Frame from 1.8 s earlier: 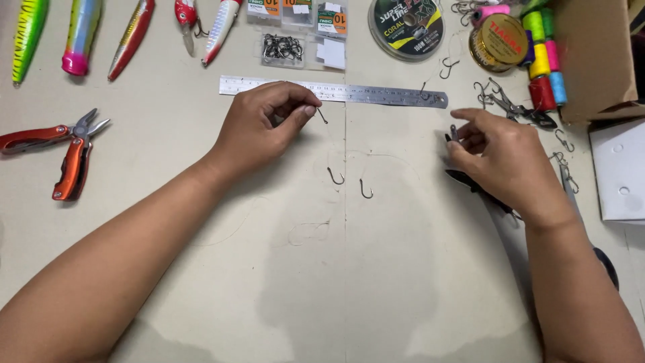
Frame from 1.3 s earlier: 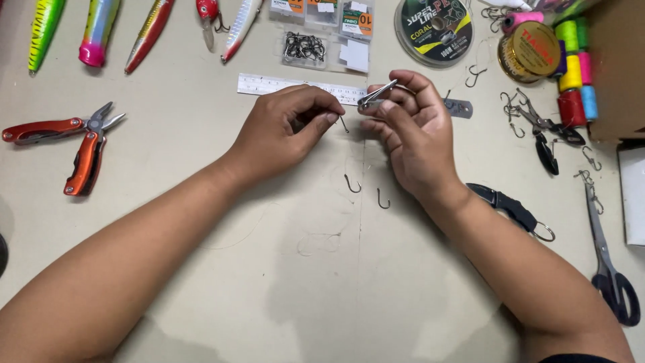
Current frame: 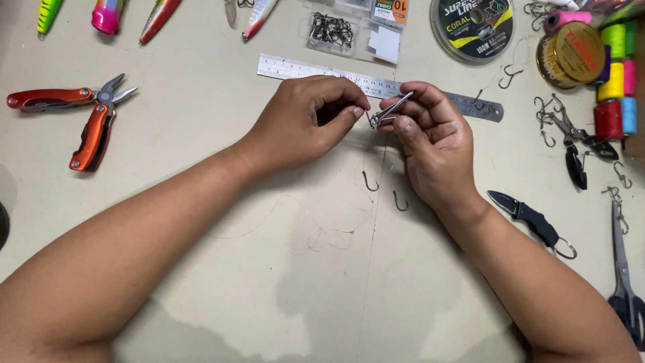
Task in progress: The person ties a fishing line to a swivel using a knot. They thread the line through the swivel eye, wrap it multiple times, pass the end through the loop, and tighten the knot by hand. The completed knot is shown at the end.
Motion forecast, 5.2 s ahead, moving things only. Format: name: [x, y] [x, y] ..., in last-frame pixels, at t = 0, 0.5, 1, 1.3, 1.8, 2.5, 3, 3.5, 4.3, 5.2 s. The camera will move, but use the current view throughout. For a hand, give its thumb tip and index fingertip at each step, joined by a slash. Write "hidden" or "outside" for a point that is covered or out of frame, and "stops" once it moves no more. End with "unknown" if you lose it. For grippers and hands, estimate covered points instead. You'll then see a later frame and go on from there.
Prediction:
silver nail clipper: [390, 110] [391, 112] [391, 114] [391, 114] [537, 79] [543, 149] [546, 185] hidden hidden hidden
black fishing hook: [369, 118] [367, 120] [367, 121] [368, 121] [369, 120] [370, 116] [365, 91] [397, 50] [418, 180] [401, 200]
black fishing hook: [369, 183] [369, 183] [369, 183] [369, 183] [369, 183] [369, 183] [374, 181] [435, 148] [456, 211] [433, 219]
black fishing hook: [399, 203] [399, 203] [399, 203] [399, 203] [399, 203] [399, 203] [399, 203] [438, 183] [508, 218] [445, 238]
thin clear fishing line: [329, 238] [329, 238] [329, 238] [329, 238] [327, 241] [328, 244] [319, 218] hidden hidden [420, 203]
left hand: [356, 109]/[366, 110] [356, 110]/[366, 114] [356, 110]/[366, 114] [354, 112]/[365, 115] [357, 111]/[362, 115] [357, 113]/[359, 114] [352, 89]/[349, 88] [396, 57]/[391, 63] [403, 175]/[395, 180] [387, 156]/[382, 163]
right hand: [402, 119]/[406, 89] [400, 119]/[407, 92] [399, 119]/[407, 100] [398, 119]/[406, 102] [543, 89]/[572, 36] [524, 152]/[519, 147] [422, 153]/[419, 160] [490, 155]/[483, 151] [524, 200]/[518, 194] [529, 182]/[517, 169]

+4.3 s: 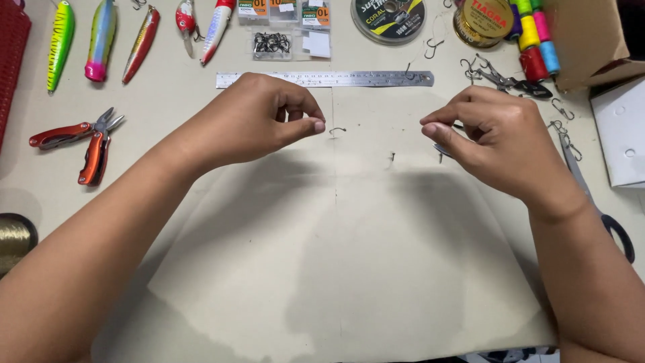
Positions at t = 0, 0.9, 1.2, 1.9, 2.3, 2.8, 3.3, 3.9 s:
silver nail clipper: hidden hidden [463, 116] [372, 72] [351, 86] [345, 83] [343, 87] [341, 88]
black fishing hook: [338, 130] [336, 154] [343, 150] [334, 146] [330, 141] [329, 140] [328, 140] [324, 138]
black fishing hook: [391, 158] [382, 174] stops
black fishing hook: [440, 156] [400, 181] stops
thin clear fishing line: hidden [352, 153] [362, 149] [335, 127] hidden hidden hidden [332, 131]
left hand: [319, 126]/[319, 133] [314, 120]/[314, 128] [330, 102]/[325, 111] [314, 89]/[318, 96] [311, 85]/[315, 92] [312, 89]/[314, 93] [313, 93]/[317, 101] [312, 90]/[319, 99]
right hand: [427, 127]/[425, 125] [441, 118]/[434, 112] [466, 123]/[466, 107] [377, 81]/[385, 49] [353, 95]/[363, 73] [345, 94]/[361, 74] [345, 95]/[359, 75] [343, 100]/[353, 75]

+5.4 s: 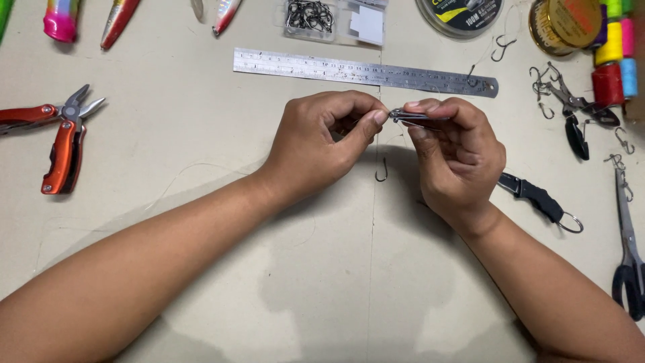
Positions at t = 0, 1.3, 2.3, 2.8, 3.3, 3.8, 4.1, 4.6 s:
silver nail clipper: [415, 116] [532, 130] stops
black fishing hook: [383, 170] [390, 175] [413, 204] hidden hidden hidden hidden hidden
thin clear fishing line: hidden [418, 184] [438, 200] [638, 232] [576, 234] [421, 206] [362, 196] [362, 196]
black folding knife with ring: [535, 196] [547, 210] stops
left hand: [382, 115]/[385, 121] [373, 113]/[370, 120] [409, 155]/[408, 155] [640, 248]/[631, 250] [531, 234]/[528, 236] [321, 95]/[328, 25] outside outside/[327, 12]
right hand: [418, 128]/[432, 115] [548, 220]/[541, 188] [535, 99]/[512, 97] outside outside [403, 112]/[398, 122] [396, 120]/[390, 130] [395, 123]/[389, 130]

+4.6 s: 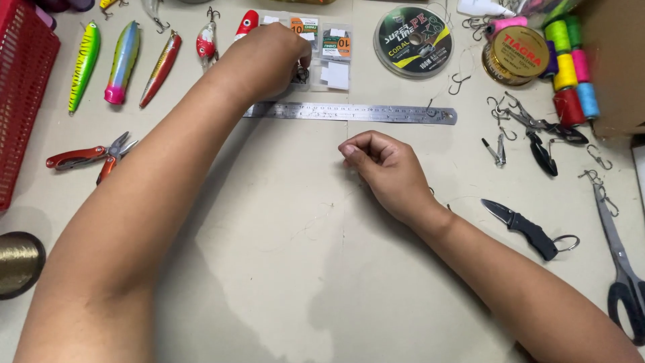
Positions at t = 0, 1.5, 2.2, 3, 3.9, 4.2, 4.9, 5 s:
black fishing hook: hidden [327, 137] [329, 140] [336, 156] [341, 156] [346, 162] [348, 170] [343, 164]
thin clear fishing line: [324, 210] [331, 215] [331, 216] [331, 216] [320, 226] stops
left hand: [274, 64]/[302, 70] [316, 139]/[319, 134] [317, 143]/[321, 138] [329, 157]/[331, 152] [331, 154]/[337, 147] [337, 160]/[340, 152] [340, 169]/[345, 161] [337, 163]/[342, 158]
right hand: [346, 148]/[344, 154] [351, 146]/[348, 145] [348, 145]/[343, 146] [343, 153]/[340, 147] [364, 145]/[362, 137] [363, 147]/[361, 140] stops

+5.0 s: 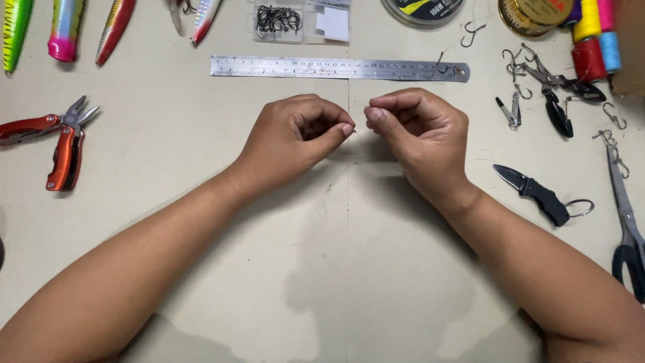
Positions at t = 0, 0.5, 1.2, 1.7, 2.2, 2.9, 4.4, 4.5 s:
right hand: [370, 111]/[373, 103] [357, 125]/[361, 121] [379, 99]/[384, 107] [355, 117]/[356, 116] [370, 103]/[363, 103] [368, 106]/[366, 115] [359, 118]/[352, 118] [361, 120]/[356, 115]

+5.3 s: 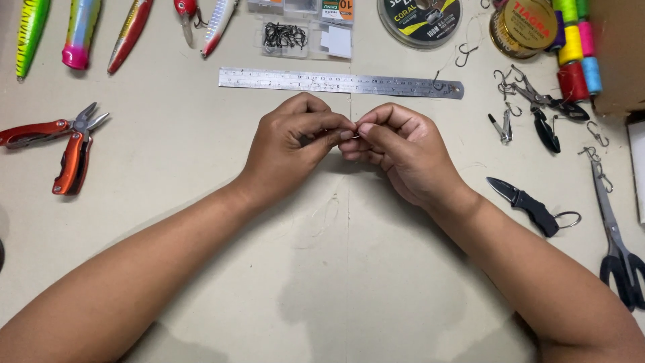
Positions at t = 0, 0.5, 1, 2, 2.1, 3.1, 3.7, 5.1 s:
left hand: [344, 130]/[350, 121] [347, 130]/[351, 123] [344, 126]/[347, 117] [343, 125]/[347, 117] [343, 126]/[347, 118] [346, 138]/[350, 130] [342, 139]/[341, 138] [347, 140]/[347, 135]
right hand: [363, 127]/[358, 125] [364, 130]/[359, 125] [357, 138]/[354, 109] [368, 134]/[353, 126] [369, 133]/[357, 128] [363, 138]/[360, 139] [360, 144]/[359, 148] [362, 143]/[363, 149]

